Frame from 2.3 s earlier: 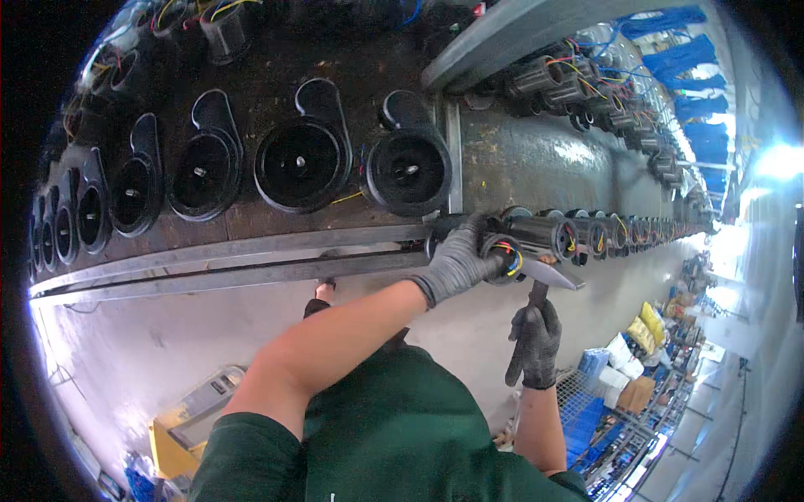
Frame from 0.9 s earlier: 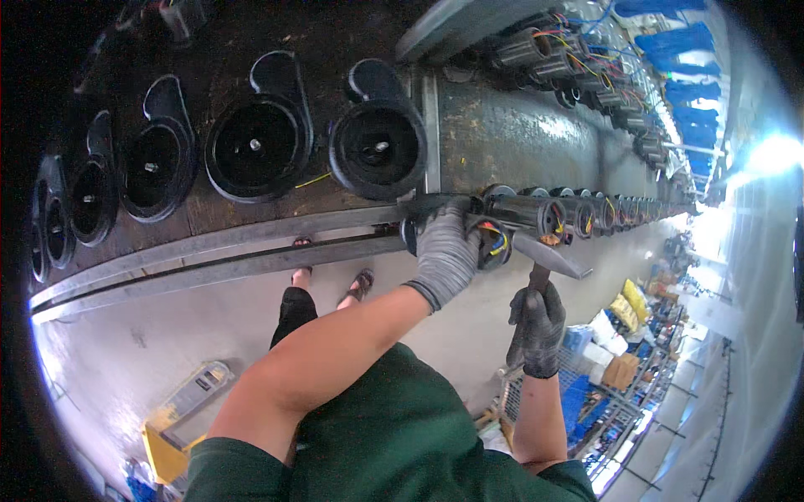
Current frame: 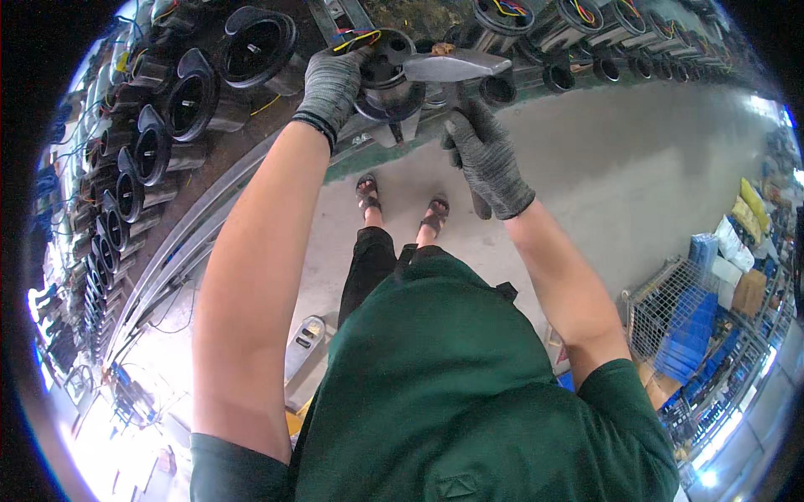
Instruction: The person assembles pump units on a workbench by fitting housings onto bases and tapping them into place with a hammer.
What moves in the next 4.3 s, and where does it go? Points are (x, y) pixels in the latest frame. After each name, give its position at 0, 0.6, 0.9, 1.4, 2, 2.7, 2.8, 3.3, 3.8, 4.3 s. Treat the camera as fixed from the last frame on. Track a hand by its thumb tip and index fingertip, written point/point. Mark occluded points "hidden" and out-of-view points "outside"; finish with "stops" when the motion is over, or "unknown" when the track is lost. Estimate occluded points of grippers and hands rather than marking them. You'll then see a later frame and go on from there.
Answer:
steel hammer with dark handle: (460, 78) (541, 61) (439, 66) (526, 36) (472, 85) (444, 66) (459, 40) (435, 53) (414, 45) (407, 44)
left hand: (362, 49)/(361, 47) (359, 49)/(355, 49) (356, 52)/(352, 49) (365, 53)/(360, 49) (397, 55)/(383, 46) (404, 25)/(406, 28) (403, 24)/(406, 28) (405, 25)/(402, 30) (400, 28)/(402, 28) (377, 45)/(380, 37)
right hand: (450, 116)/(445, 107) (492, 104)/(487, 81) (442, 106)/(437, 92) (506, 81)/(503, 65) (465, 118)/(466, 119) (445, 100)/(454, 99) (447, 85)/(458, 77) (431, 88)/(448, 95) (419, 68)/(436, 79) (409, 76)/(420, 81)

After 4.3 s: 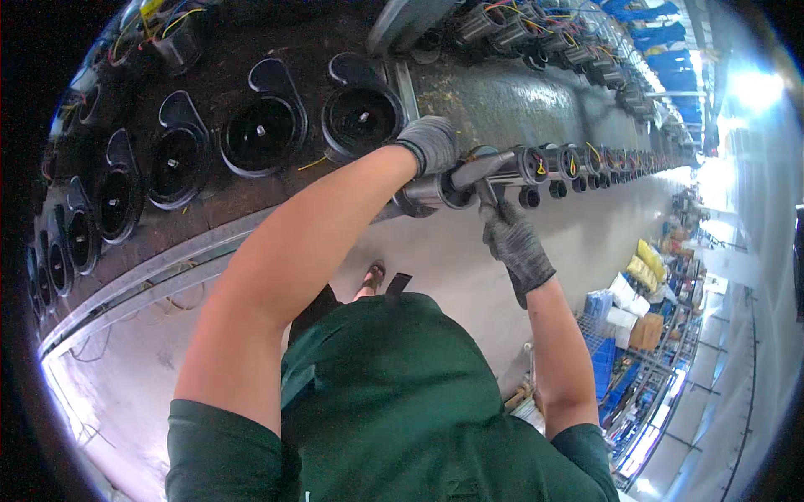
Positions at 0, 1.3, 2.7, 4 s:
steel hammer with dark handle: (484, 179) (493, 210) (472, 185) (492, 212)
steel pump unit with black base: (436, 191) (440, 177) (418, 180) (432, 181)
left hand: (449, 159)/(446, 149) (436, 143)/(442, 126) (434, 136)/(435, 140) (438, 142)/(438, 136)
right hand: (481, 207)/(481, 209) (487, 232)/(480, 237) (468, 218)/(466, 228) (477, 241)/(482, 223)

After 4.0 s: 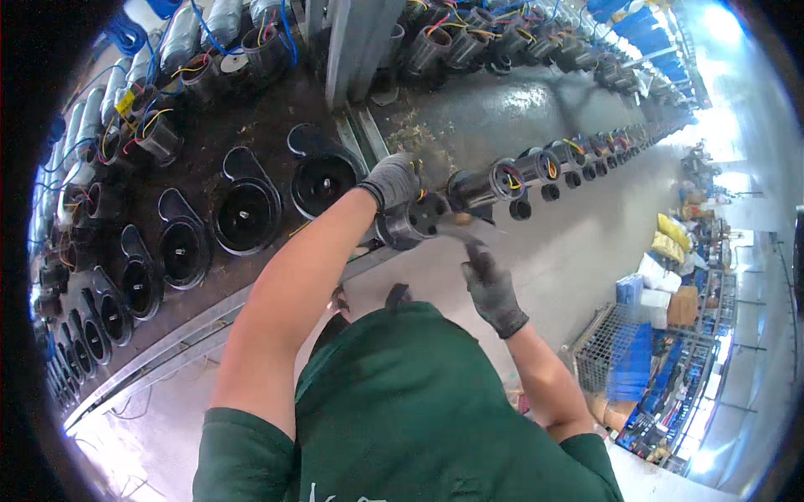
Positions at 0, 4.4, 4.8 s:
steel hammer with dark handle: (470, 238) (501, 305) (502, 303)
steel pump unit with black base: (413, 220) (384, 143) (388, 148)
left hand: (410, 182)/(409, 176) (407, 182)/(410, 153) (479, 213)/(480, 179)
right hand: (460, 270)/(463, 251) (501, 324)/(502, 330) (503, 317)/(505, 324)

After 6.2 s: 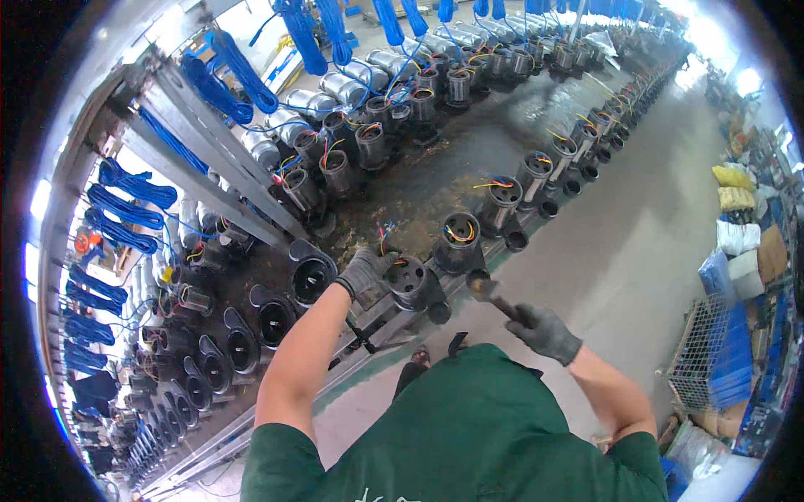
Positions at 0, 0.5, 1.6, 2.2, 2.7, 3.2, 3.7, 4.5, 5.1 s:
steel hammer with dark handle: (490, 295) (436, 263) (423, 268) (433, 254) (416, 265) (430, 273) (425, 283) (452, 297) (439, 275)
steel pump unit with black base: (412, 282) (425, 286) (420, 290) (427, 285) (421, 291) (426, 291) (429, 293) (434, 284) (432, 291)
left hand: (399, 258)/(398, 253) (421, 255)/(420, 251) (418, 252)/(422, 250) (418, 253)/(423, 251) (407, 259)/(410, 257) (421, 257)/(422, 260) (427, 259)/(430, 259) (420, 258)/(421, 261) (418, 258)/(419, 262)
right hand: (512, 328)/(518, 325) (453, 291)/(455, 280) (445, 300)/(448, 290) (438, 290)/(445, 284) (430, 296)/(431, 283) (439, 305)/(448, 300) (439, 308)/(444, 297) (455, 321)/(468, 318) (445, 304)/(456, 296)

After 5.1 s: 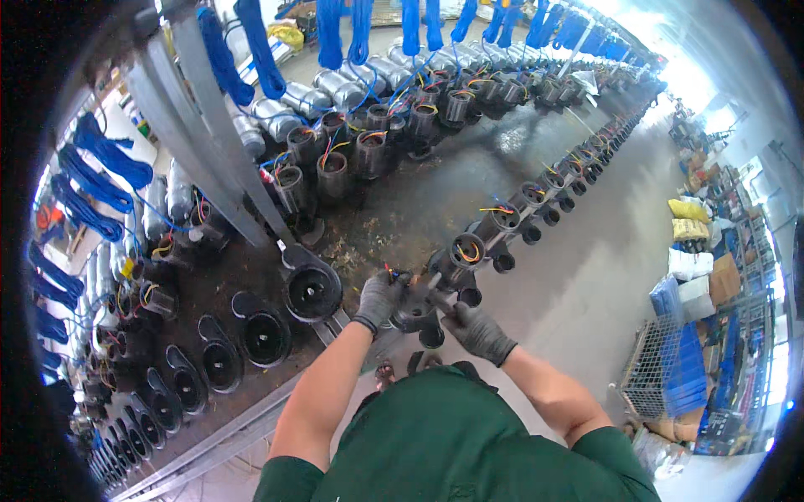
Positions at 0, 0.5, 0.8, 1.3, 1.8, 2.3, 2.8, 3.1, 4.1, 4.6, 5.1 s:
steel hammer with dark handle: (433, 294) (476, 308) (524, 336) (552, 358) (535, 343) (542, 369) hidden hidden (539, 357) (545, 364) (541, 364)
steel pump unit with black base: (415, 309) (424, 305) (423, 299) (404, 306) (399, 284) (392, 279) (357, 240) (363, 240) (362, 256) stops
left hand: (402, 275)/(400, 278) (405, 288)/(393, 283) (389, 270)/(386, 275) (415, 356)/(410, 348) (432, 325)/(421, 324) (359, 245)/(358, 244) (364, 230)/(336, 217) (380, 255)/(351, 218) (434, 290)/(428, 249) (454, 274)/(461, 242) (474, 265)/(453, 256)
right hand: (442, 323)/(449, 315) (494, 333)/(497, 327) (532, 352)/(536, 353) (561, 370)/(567, 371) (544, 366)/(551, 367) (544, 385)/(549, 389) (527, 403)/(530, 408) (529, 392)/(533, 397) (544, 376)/(548, 379) stops

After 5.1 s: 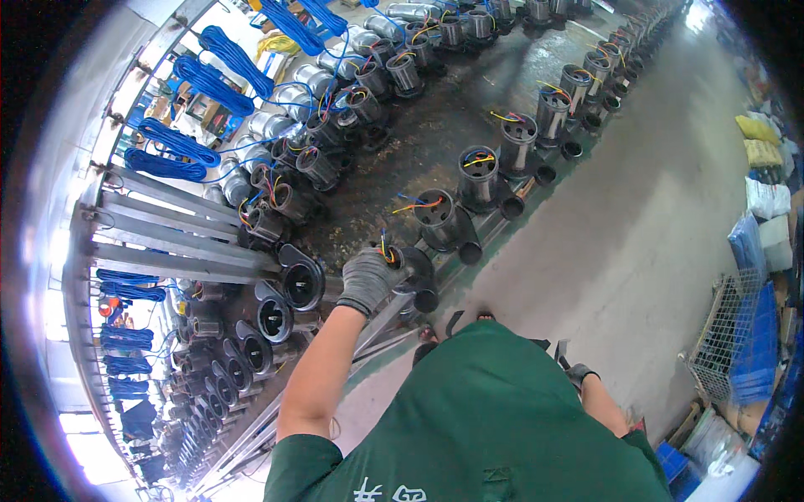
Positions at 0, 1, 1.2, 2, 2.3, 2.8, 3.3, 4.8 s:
steel hammer with dark handle: (562, 354) (566, 318) (531, 294) (395, 251) (402, 254) (413, 255) (400, 253) (394, 265)
left hand: (409, 272)/(388, 264) (373, 254)/(368, 254) (368, 252)/(366, 253) (385, 249)/(388, 243) (390, 249)/(391, 251) (403, 244)/(400, 249) (396, 249)/(395, 243) (398, 248)/(404, 253)
right hand: (562, 375)/(568, 380) (582, 338)/(588, 334) (553, 319)/(557, 307) (411, 281)/(417, 269) (412, 288)/(420, 283) (422, 292)/(427, 279) (416, 287)/(417, 271) (399, 306)/(399, 285)

